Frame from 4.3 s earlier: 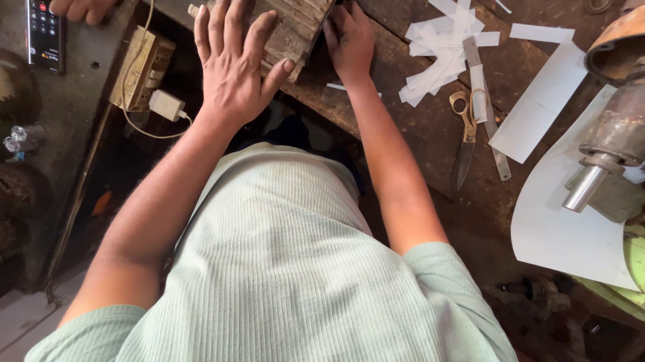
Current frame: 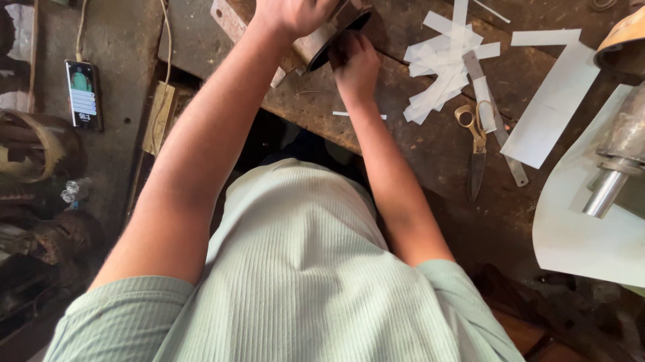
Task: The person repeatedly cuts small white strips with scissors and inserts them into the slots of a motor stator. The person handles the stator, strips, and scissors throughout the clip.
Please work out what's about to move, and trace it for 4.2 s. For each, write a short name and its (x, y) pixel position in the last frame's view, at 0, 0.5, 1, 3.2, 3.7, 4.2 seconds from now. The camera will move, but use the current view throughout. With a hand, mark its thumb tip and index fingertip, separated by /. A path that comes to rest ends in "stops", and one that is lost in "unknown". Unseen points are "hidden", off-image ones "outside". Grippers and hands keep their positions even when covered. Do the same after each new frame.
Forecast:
metal motor stator: (307, 32) (312, 33) (328, 24) hidden hidden (289, 74)
small white strip: hidden hidden hidden (422, 123) (401, 146) (386, 171)
right hand: (330, 41)/(336, 29) (339, 33)/(341, 22) outside (404, 146)/(414, 130) (402, 173)/(404, 169) (414, 170)/(420, 161)

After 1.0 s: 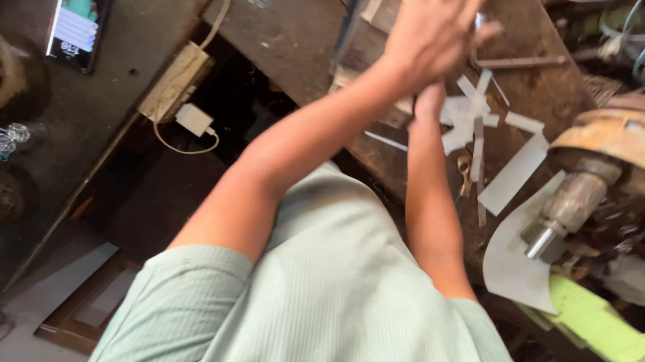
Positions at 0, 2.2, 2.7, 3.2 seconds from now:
metal motor stator: (378, 55) hidden hidden (371, 99)
small white strip: hidden (425, 162) (407, 177) (402, 198)
right hand: (442, 48)/(425, 40) (404, 177)/(417, 166) (400, 199)/(404, 197) (425, 202)/(431, 196)

